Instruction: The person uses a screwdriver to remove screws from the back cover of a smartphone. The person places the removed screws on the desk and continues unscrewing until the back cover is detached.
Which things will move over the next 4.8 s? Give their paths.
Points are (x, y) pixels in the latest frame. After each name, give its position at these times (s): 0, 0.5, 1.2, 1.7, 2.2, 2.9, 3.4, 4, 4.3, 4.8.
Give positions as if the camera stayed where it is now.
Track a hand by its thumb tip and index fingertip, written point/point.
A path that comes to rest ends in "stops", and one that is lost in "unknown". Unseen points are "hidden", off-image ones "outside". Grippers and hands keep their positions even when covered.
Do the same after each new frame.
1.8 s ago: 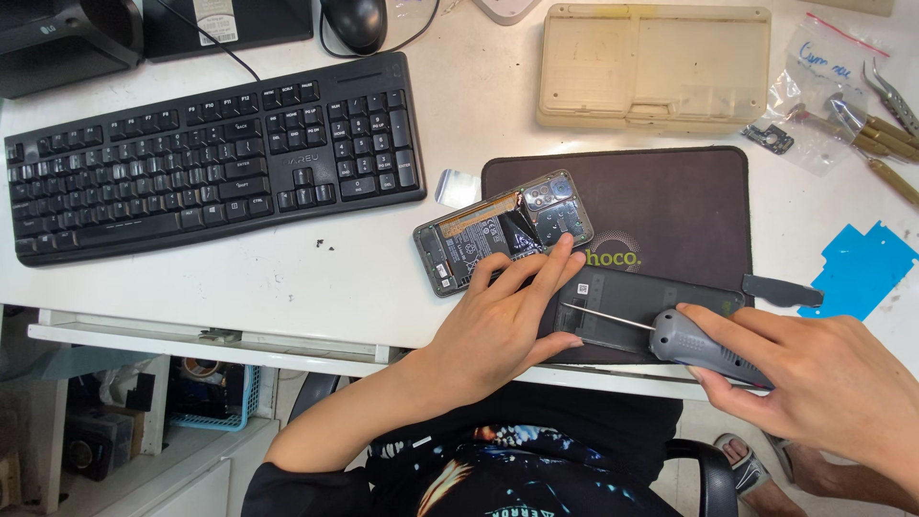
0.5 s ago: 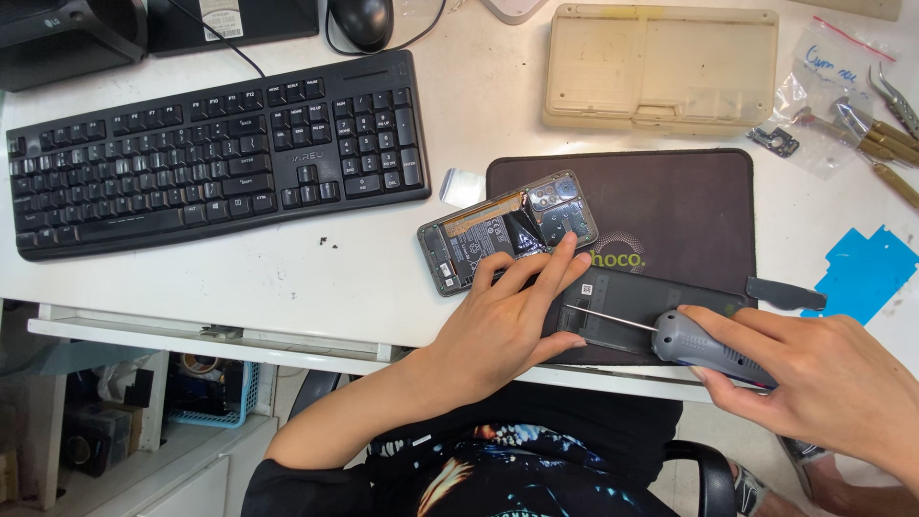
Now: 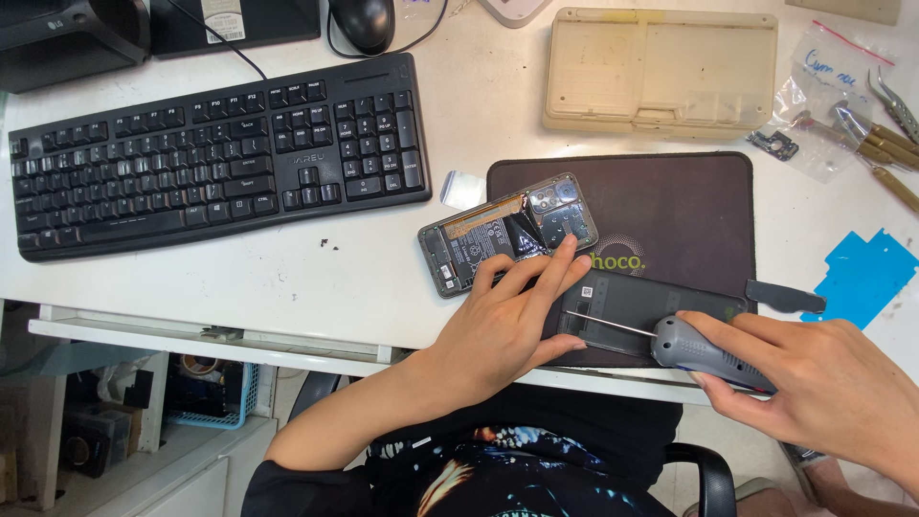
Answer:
grey electric screwdriver: (696, 350) (698, 352) (700, 358) (698, 356) (699, 358) (697, 362) (696, 361) (695, 363) (687, 365) (707, 367)
left hand: (583, 353)/(574, 243) (581, 354)/(572, 244) (583, 353)/(571, 242) (581, 354)/(570, 243) (582, 355)/(571, 243) (580, 355)/(571, 243) (580, 355)/(569, 243) (579, 355)/(570, 243) (579, 354)/(567, 244) (578, 357)/(585, 268)
right hand: (705, 385)/(692, 315) (707, 385)/(693, 315) (711, 393)/(693, 321) (708, 391)/(689, 318) (710, 392)/(690, 322) (710, 398)/(684, 324) (711, 397)/(683, 323) (706, 398)/(680, 325) (694, 399)/(670, 328) (707, 395)/(686, 324)

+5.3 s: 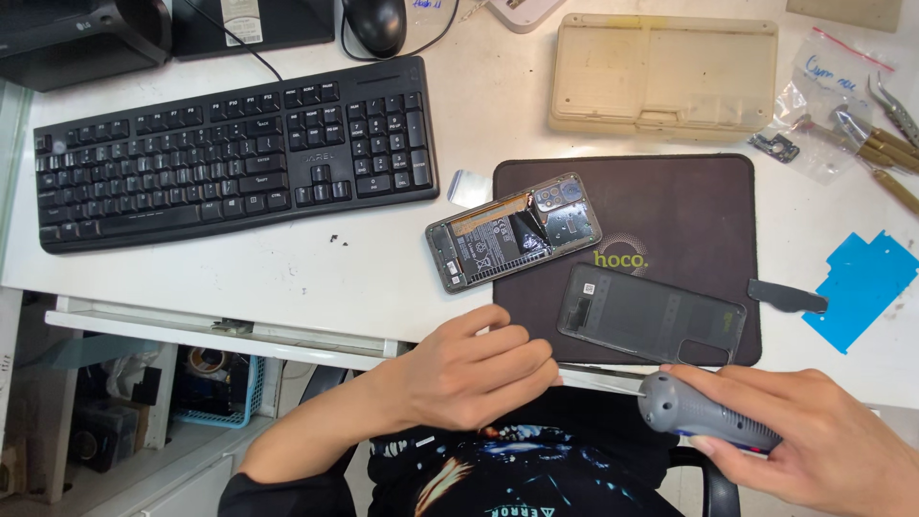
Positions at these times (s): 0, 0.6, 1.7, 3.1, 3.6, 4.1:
grey electric screwdriver: (691, 411) (740, 363) (789, 348) (801, 294) (788, 308) (720, 343)
dark phone back cover: (650, 317) (650, 317) (650, 317) (641, 285) (588, 279) (621, 320)
opened smartphone with exposed battery: (513, 231) (513, 231) (524, 228) (625, 67) stops
left hand: (547, 378)/(541, 365) (322, 255)/(316, 252) (517, 304)/(510, 201) (579, 274)/(642, 268) (629, 346)/(616, 308) (659, 365)/(603, 272)
right hand: (706, 448)/(676, 371) (738, 388)/(723, 327) (747, 389)/(802, 322) (765, 326)/(789, 274) (777, 327)/(770, 304) (706, 361)/(731, 306)

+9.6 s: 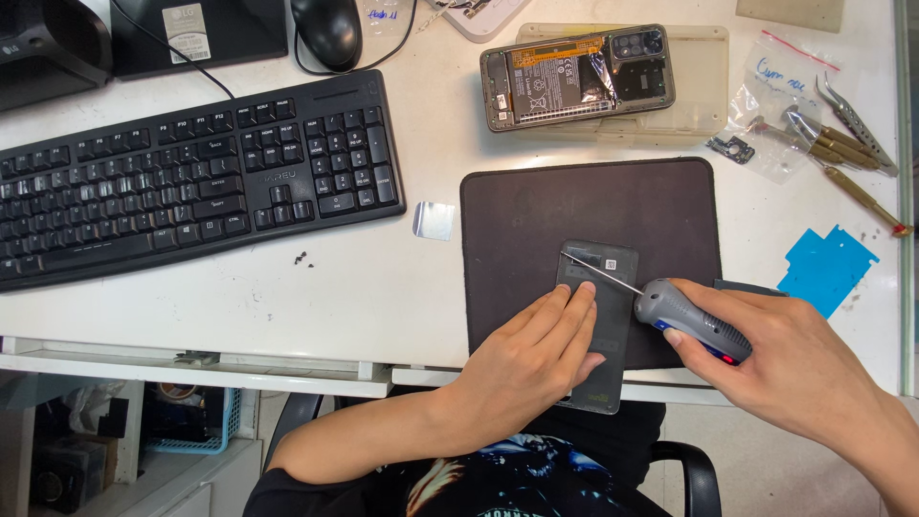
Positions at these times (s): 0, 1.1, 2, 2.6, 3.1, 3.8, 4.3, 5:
grey electric screwdriver: (681, 316) (680, 321) (667, 366) (633, 391) (673, 366) (688, 342) (712, 316) (691, 313)
dark phone back cover: (593, 326) (591, 327) (564, 316) stops
left hand: (599, 365)/(583, 307) (599, 366)/(584, 309) (574, 331)/(582, 306) (470, 282)/(484, 287) (308, 257)/(313, 260) (281, 264)/(271, 259) (267, 256)/(257, 275) (446, 337)/(436, 305)
right hand: (660, 338)/(678, 290) (664, 344)/(680, 297) (672, 391)/(647, 340) (648, 411)/(614, 369) (685, 377)/(654, 338) (690, 354)/(672, 321) (695, 336)/(703, 281) (674, 337)/(682, 275)

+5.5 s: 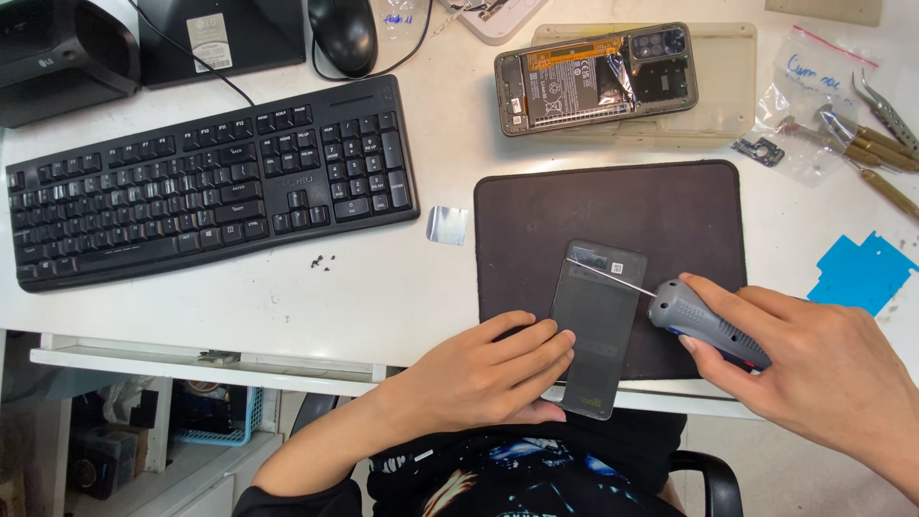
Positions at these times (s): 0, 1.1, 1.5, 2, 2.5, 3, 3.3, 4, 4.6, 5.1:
right hand: (693, 350)/(692, 280) (684, 350)/(683, 282) (686, 357)/(686, 290) (686, 358)/(686, 294) (686, 352)/(688, 285) (687, 360)/(687, 295) stops

